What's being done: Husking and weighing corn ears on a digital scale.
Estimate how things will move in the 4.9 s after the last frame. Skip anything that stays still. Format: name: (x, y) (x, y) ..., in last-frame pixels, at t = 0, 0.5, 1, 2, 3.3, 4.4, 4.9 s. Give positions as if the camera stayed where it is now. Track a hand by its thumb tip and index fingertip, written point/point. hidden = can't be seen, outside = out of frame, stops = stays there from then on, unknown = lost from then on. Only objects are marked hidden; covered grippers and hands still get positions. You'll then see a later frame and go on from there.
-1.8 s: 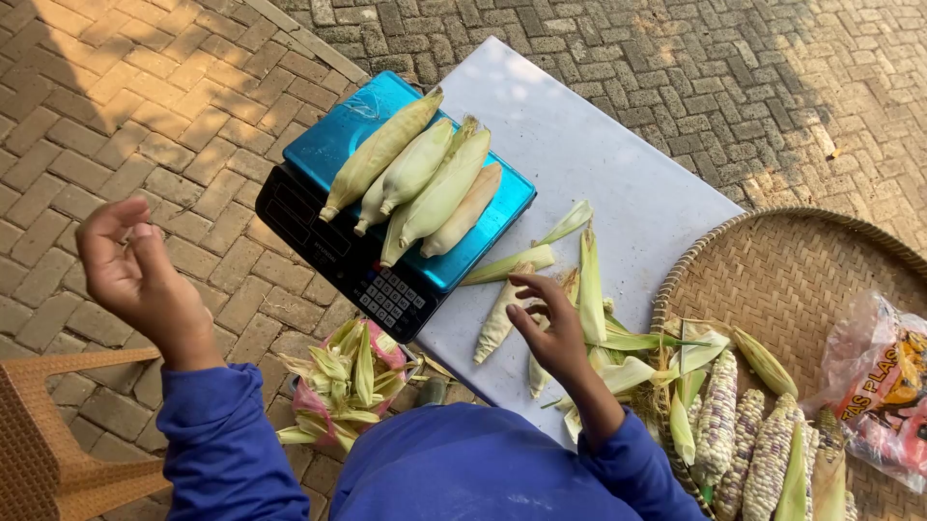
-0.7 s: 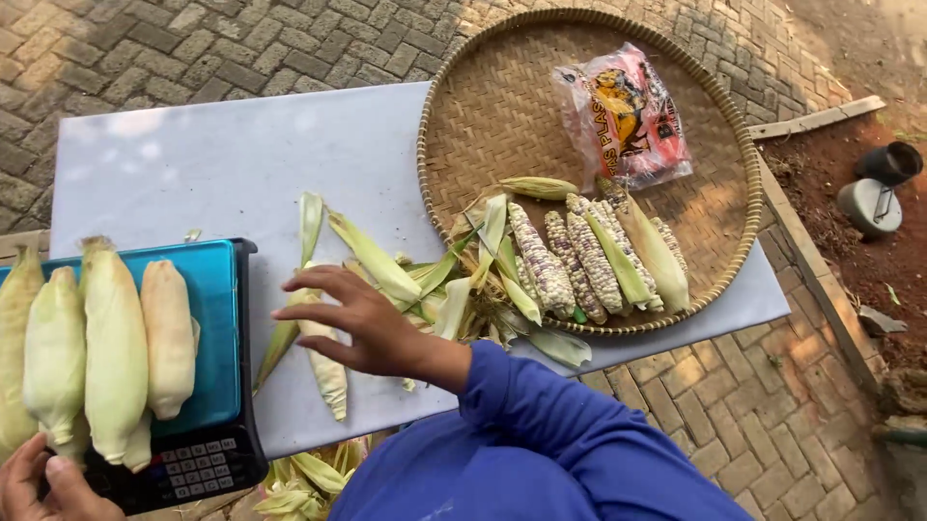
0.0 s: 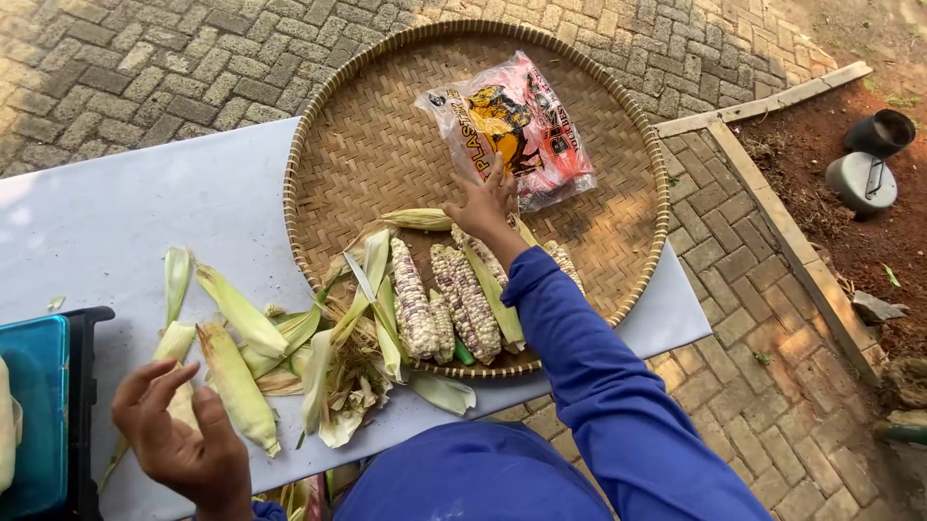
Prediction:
clear plastic bag with red and yellow print: (510, 133) (526, 82) (426, 220) (509, 131) stops
large purple and white corn ear: (543, 279) (543, 279) (543, 279) (543, 279) (349, 328) (172, 357) (248, 324)
left hand: (199, 398)/(192, 381) (339, 383)/(327, 358) (451, 240)/(449, 218) (455, 308)/(457, 285) (321, 331)/(277, 274) (61, 341)/(100, 319) (180, 287)/(211, 279)
right hand: (448, 206)/(460, 175) (577, 56)/(581, 18) (534, 196)/(532, 101) (542, 233)/(544, 238) (323, 290)/(313, 284) (325, 311)/(330, 312) (230, 324)/(245, 317)

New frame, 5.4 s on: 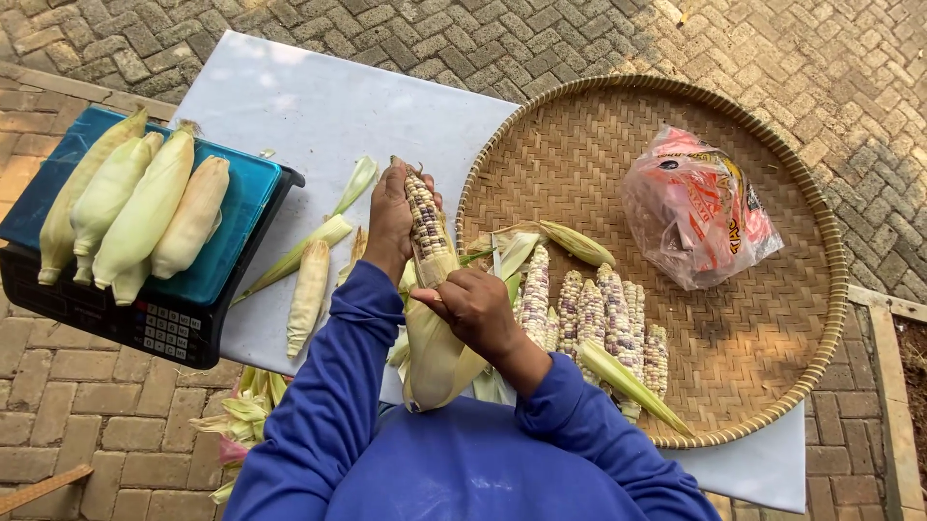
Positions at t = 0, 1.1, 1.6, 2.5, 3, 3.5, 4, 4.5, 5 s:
large purple and white corn ear: (430, 246) (418, 227) (404, 219) (394, 226) (410, 247) (409, 242) (416, 235) (390, 241) (342, 212)
left hand: (394, 158)/(410, 174) (426, 190)/(419, 190) (394, 153)/(391, 162) (388, 234)/(384, 196) (399, 243)/(403, 202) (376, 225)/(386, 197) (401, 234)/(400, 205) (386, 215)/(385, 216) (308, 153)/(315, 166)
right hand: (415, 296)/(449, 303) (443, 246)/(435, 279) (429, 326)/(445, 343) (403, 266)/(420, 204) (435, 245)/(431, 227) (434, 235)/(429, 208) (448, 221)/(431, 212) (439, 246)/(435, 265) (512, 289)/(506, 323)

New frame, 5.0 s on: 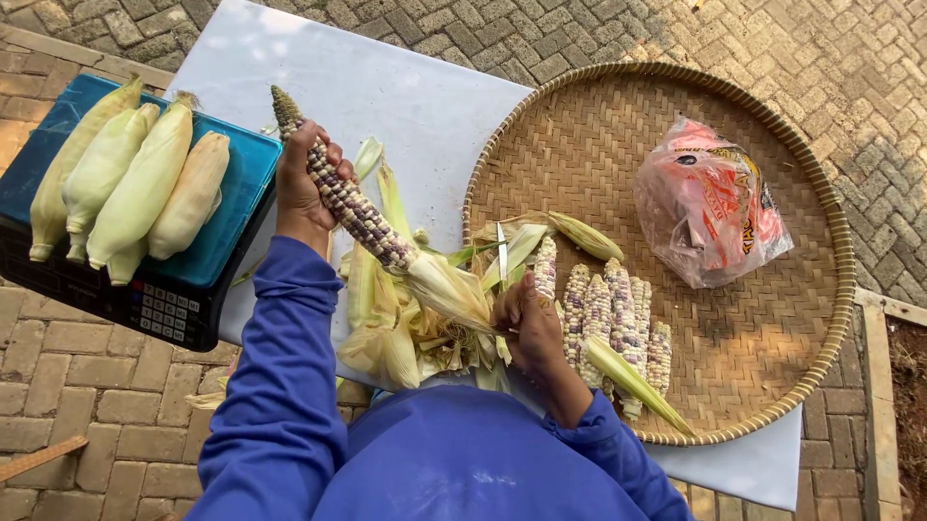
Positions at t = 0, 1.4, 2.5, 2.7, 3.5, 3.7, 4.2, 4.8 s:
large purple and white corn ear: (348, 195) (383, 211) (333, 197) (340, 210) (412, 226) (430, 238) (452, 253) (386, 234)
left hand: (313, 132)/(320, 146) (387, 179)/(387, 190) (367, 190)/(374, 163) (334, 199)/(339, 176) (446, 248)/(444, 237) (462, 261)/(455, 252) (469, 252)/(464, 238) (343, 218)/(392, 216)
right hand: (520, 281)/(512, 316) (422, 318)/(425, 309) (439, 262)/(431, 248) (434, 259)/(443, 248) (408, 322)/(416, 314) (413, 327)/(417, 317) (406, 317)/(413, 284) (417, 258)/(425, 220)

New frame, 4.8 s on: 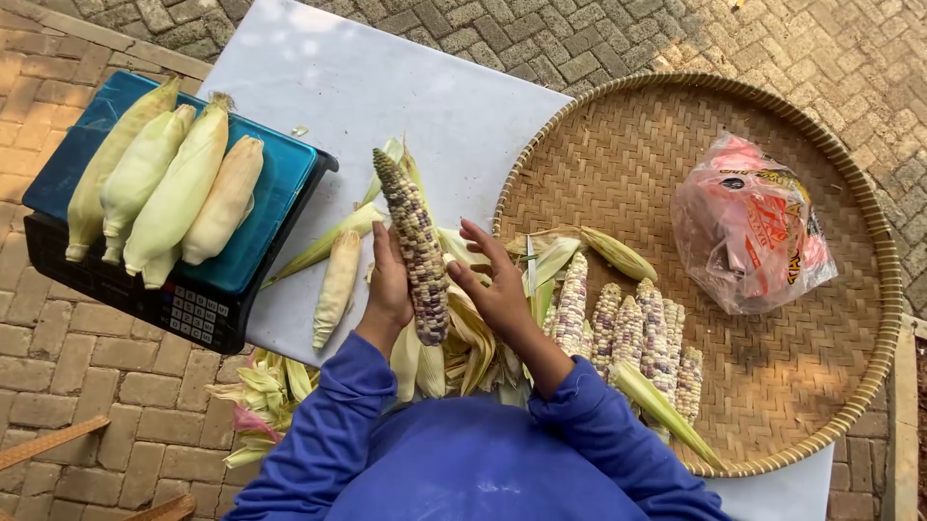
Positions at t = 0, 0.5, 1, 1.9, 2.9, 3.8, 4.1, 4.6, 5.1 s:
large purple and white corn ear: (414, 243) (447, 258) (411, 253) (458, 279) (411, 294) (526, 250) (441, 261) (488, 261) (746, 395)
left hand: (373, 225)/(422, 224) (443, 260)/(439, 231) (387, 248)/(429, 247) (453, 314)/(433, 268) (387, 274)/(420, 271) (471, 279)/(466, 235) (416, 245)/(440, 227) (453, 253)/(474, 230) (619, 268)/(644, 250)
right hand: (447, 271)/(456, 231) (505, 231)/(483, 230) (466, 265)/(462, 249) (469, 233)/(495, 253) (451, 282)/(448, 257) (561, 274)/(529, 254) (499, 283)/(492, 267) (507, 329)/(509, 294) (730, 420)/(757, 412)

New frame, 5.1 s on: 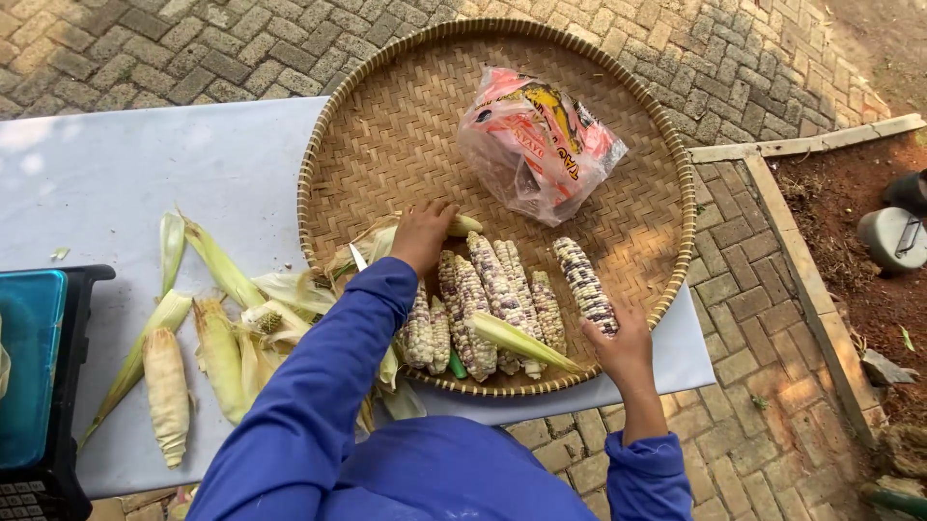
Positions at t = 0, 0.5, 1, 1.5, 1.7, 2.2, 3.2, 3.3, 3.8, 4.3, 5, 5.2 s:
small pale corn ear: (452, 224) (423, 227) (314, 284) (310, 358) (309, 357) (332, 341) (365, 272) (358, 276) (306, 306) (319, 337) (228, 313) (219, 297)
left hand: (442, 235)/(454, 210) (428, 235)/(427, 208) (310, 297)/(256, 247) (303, 345)/(298, 328) (301, 344)/(295, 329) (298, 334)/(302, 319) (269, 383)/(268, 375) (248, 363)/(255, 349) (316, 335)/(299, 298) (312, 369)/(322, 335) (193, 338)/(251, 284) (193, 323)/(251, 327)
right hand: (584, 321)/(604, 302) (485, 289)/(498, 248) (364, 311)/(364, 284) (317, 334)/(311, 322) (315, 330)/(312, 322) (353, 284)/(350, 278) (417, 210)/(409, 206) (409, 220)/(400, 214) (303, 288)/(299, 252) (339, 274)/(327, 282) (296, 303)/(294, 301) (274, 338)/(289, 328)

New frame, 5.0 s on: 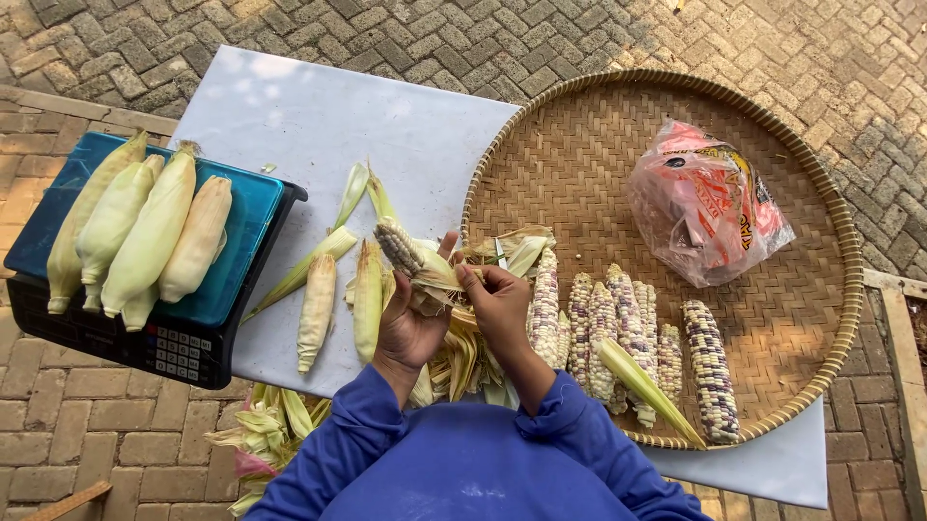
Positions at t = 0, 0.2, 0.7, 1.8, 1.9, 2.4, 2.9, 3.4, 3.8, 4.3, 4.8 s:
small pale corn ear: (410, 259) (400, 243) (461, 288) (547, 292) (539, 282) (539, 302) (500, 271) (489, 291) (498, 287) (636, 290) (667, 344)
left hand: (396, 269)/(440, 241) (383, 257)/(417, 278) (429, 267)/(473, 269) (504, 313)/(534, 331) (495, 305)/(513, 311) (504, 330)/(508, 318) (453, 296)/(458, 274) (454, 262)/(458, 294) (434, 259)/(455, 287) (359, 242)/(386, 250) (391, 284)/(360, 248)
right hand: (462, 270)/(458, 269) (429, 295)/(440, 291) (489, 227)/(476, 255) (564, 269)/(539, 263) (550, 257)/(532, 247) (584, 232)/(583, 278) (508, 254)/(523, 229) (484, 265)/(480, 284) (505, 263)/(481, 296) (628, 295)/(634, 272) (576, 323)/(591, 287)

